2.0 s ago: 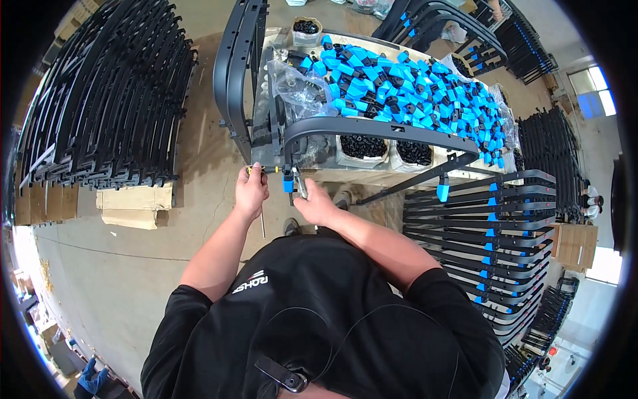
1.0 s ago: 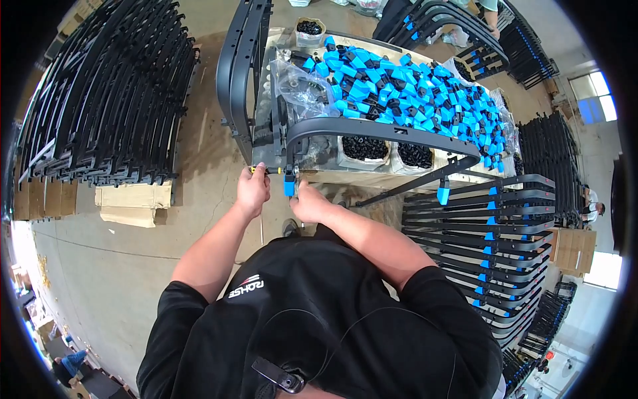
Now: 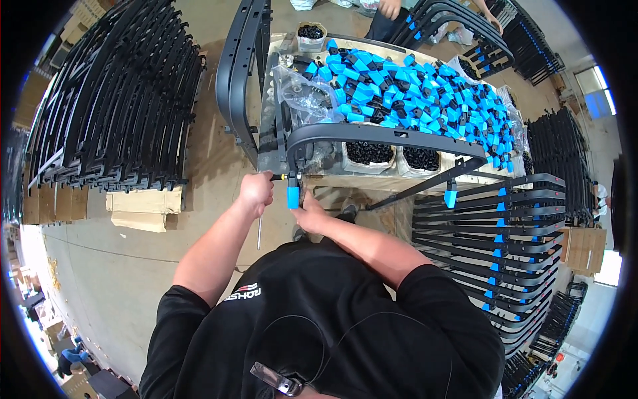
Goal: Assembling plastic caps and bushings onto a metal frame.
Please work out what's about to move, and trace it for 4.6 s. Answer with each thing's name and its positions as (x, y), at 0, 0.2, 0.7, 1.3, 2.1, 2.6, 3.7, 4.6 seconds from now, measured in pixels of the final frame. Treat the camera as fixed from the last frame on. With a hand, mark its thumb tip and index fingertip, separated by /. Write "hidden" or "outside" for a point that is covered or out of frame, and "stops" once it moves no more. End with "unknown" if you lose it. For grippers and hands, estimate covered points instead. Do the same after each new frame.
black metal frame with blue caps: (387, 134) (387, 134) (387, 134) (387, 134) (387, 134) (386, 135) (375, 136) (365, 149)
yellow-black screwdriver with metal crossbar: (269, 178) (263, 178) (265, 174) (301, 191) (366, 144) stops
silver wrench: (302, 195) (299, 195) (301, 199) (354, 203) (372, 150) stops
left hand: (271, 172)/(270, 180) (267, 174)/(263, 181) (266, 168)/(262, 171) (308, 197)/(304, 187) (290, 204)/(279, 197) (296, 187)/(277, 170) (284, 186)/(270, 186) (299, 194)/(292, 171)
right hand: (292, 209)/(300, 194) (292, 211)/(301, 196) (294, 208)/(295, 204) (343, 215)/(336, 204) (382, 189)/(394, 181) (435, 194)/(444, 194) (427, 187)/(440, 172) (386, 98)/(389, 99)

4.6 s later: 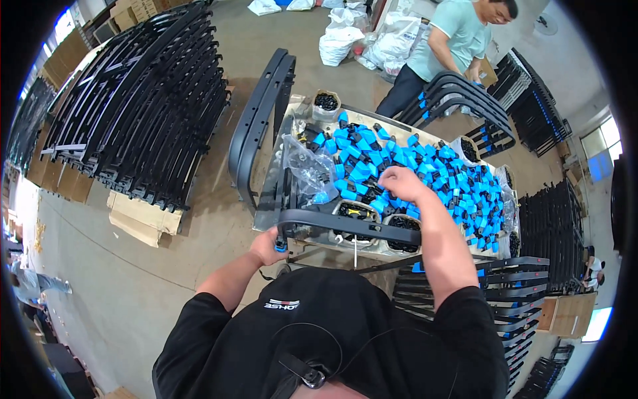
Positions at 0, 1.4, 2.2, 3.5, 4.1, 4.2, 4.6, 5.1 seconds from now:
black metal frame with blue caps: (354, 225) (348, 228) (387, 227) (382, 226) (375, 247) (376, 245) (371, 256) (367, 276)
small red plastic insert: hidden (333, 172) (373, 217) (365, 220) (324, 236) (323, 234) (317, 245) (319, 269)
left hand: (287, 253)/(287, 231) (327, 180)/(330, 171) (372, 228)/(374, 218) (343, 235)/(352, 207) (318, 253)/(305, 242) (318, 256)/(303, 248) (311, 264)/(302, 257) (306, 283)/(300, 276)
right hand: (382, 183)/(385, 183) (374, 189)/(379, 189) (367, 186)/(370, 183) (402, 150)/(404, 147) (407, 281)/(418, 277) (409, 275)/(417, 275) (402, 291)/(407, 290) (417, 293)/(411, 304)

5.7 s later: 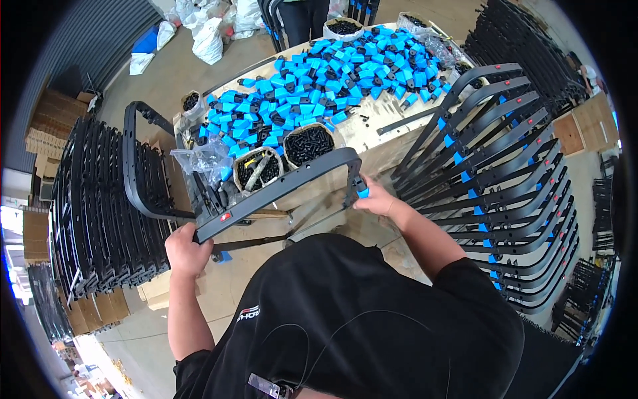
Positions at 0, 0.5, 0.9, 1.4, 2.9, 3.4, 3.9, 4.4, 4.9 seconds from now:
black metal frame with blue caps: (274, 191) (274, 194) (268, 198) (248, 240) outside outside outside (524, 384) (544, 334)
small red plastic insert: (225, 216) (218, 217) (232, 213) (231, 238) outside outside outside (523, 388) (541, 331)
left hand: (207, 239)/(197, 237) (202, 234)/(194, 230) (204, 247)/(180, 236) (214, 255)/(208, 254) (388, 378)/(404, 373) (444, 395)/(457, 390) (493, 393)/(499, 391) (508, 355)/(513, 352) (505, 333)/(508, 327)
right hand: (356, 203)/(359, 171) (352, 193)/(353, 177) (348, 185)/(344, 136) (282, 261)/(301, 246) unknown

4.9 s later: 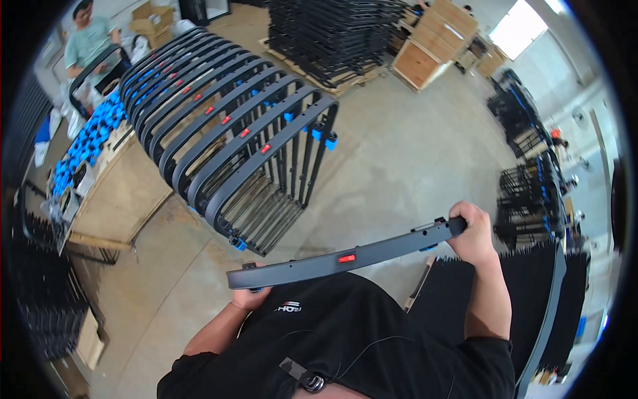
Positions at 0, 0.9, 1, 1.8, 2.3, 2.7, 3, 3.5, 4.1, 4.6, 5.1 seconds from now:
black metal frame with blue caps: (349, 259) (282, 181) (280, 178) (277, 168) (277, 173) (218, 221) (159, 194) hidden hidden hidden hidden
bare black metal frame: (23, 214) (23, 214) (23, 214) (23, 214) (23, 214) (23, 214) (23, 214) (23, 214) (23, 214) hidden (23, 252)
small red plastic insert: (346, 258) (266, 194) (262, 192) (271, 172) (290, 158) hidden hidden hidden hidden hidden hidden
left hand: (272, 282)/(265, 271) (256, 260)/(243, 260) (256, 258)/(243, 261) (257, 256)/(235, 259) (263, 329)/(263, 335) (231, 370)/(237, 371) (200, 343)/(201, 342) (171, 340)/(170, 340) (32, 238)/(34, 240) (24, 244)/(27, 247) (42, 263)/(46, 264)
right hand: (450, 228)/(457, 220) (346, 132)/(345, 124) (341, 129)/(340, 119) (348, 119)/(343, 107) (355, 116)/(347, 101) (194, 236)/(184, 220) (137, 204)/(134, 188) (93, 257)/(93, 253) (172, 220)/(175, 225) (147, 239)/(152, 243) (137, 219)/(143, 218)

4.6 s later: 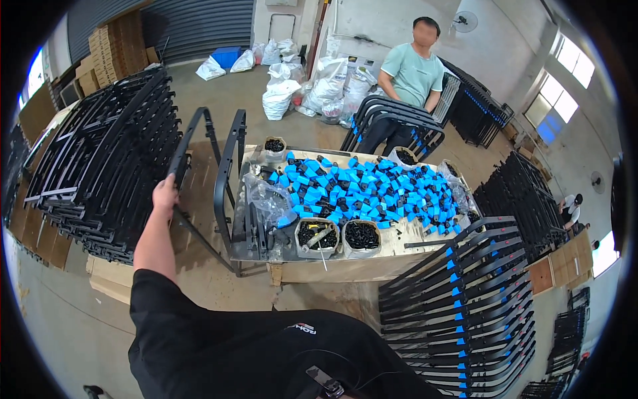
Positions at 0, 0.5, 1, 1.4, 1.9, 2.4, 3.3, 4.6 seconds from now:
bare black metal frame: (185, 143) (193, 227) (232, 273) (270, 308) (326, 272) (353, 248) (341, 226) (340, 226)
left hand: (175, 177)/(177, 188) (225, 277)/(233, 284) (270, 317)/(259, 310) (170, 321)/(165, 315) (223, 268)/(222, 286) (279, 235)/(274, 250) (263, 208)/(263, 218) (273, 213)/(273, 222)
right hand: (388, 352)/(389, 357) (384, 326)/(384, 326) (307, 299)/(302, 279) (327, 286)/(331, 279) (392, 252)/(397, 256) (411, 243)/(413, 245) (380, 265)/(386, 258) (366, 220)/(366, 220)

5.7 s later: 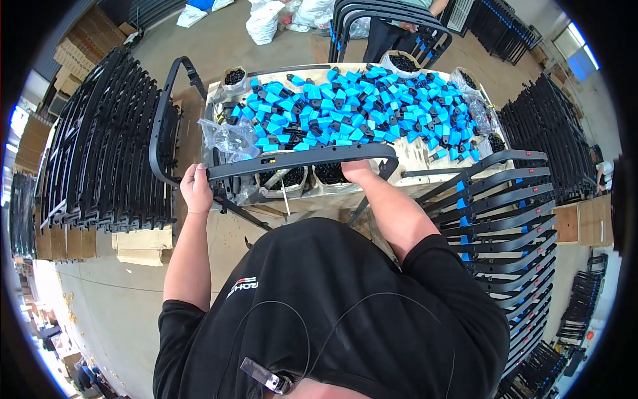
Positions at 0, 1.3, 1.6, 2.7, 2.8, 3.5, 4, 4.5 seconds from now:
handful of small black bushings: hidden (345, 172) (349, 185) (373, 219) (362, 208) (373, 225) (403, 267) (401, 274)
blue plastic cap: hidden hidden hidden hidden hidden hidden (334, 95) (346, 107)
left hand: (199, 165)/(205, 175) (202, 169)/(205, 173) (230, 212)/(226, 208) (302, 171)/(298, 170) (319, 177)/(314, 173) (340, 134)/(341, 135) (337, 102)/(324, 96) (340, 117)/(344, 102)
right hand: (342, 157)/(342, 154) (345, 165)/(343, 167) (347, 174)/(347, 184) (370, 206)/(365, 208) (363, 199)/(356, 204) (370, 213)/(368, 220) (405, 257)/(402, 261) (405, 265)/(401, 268)

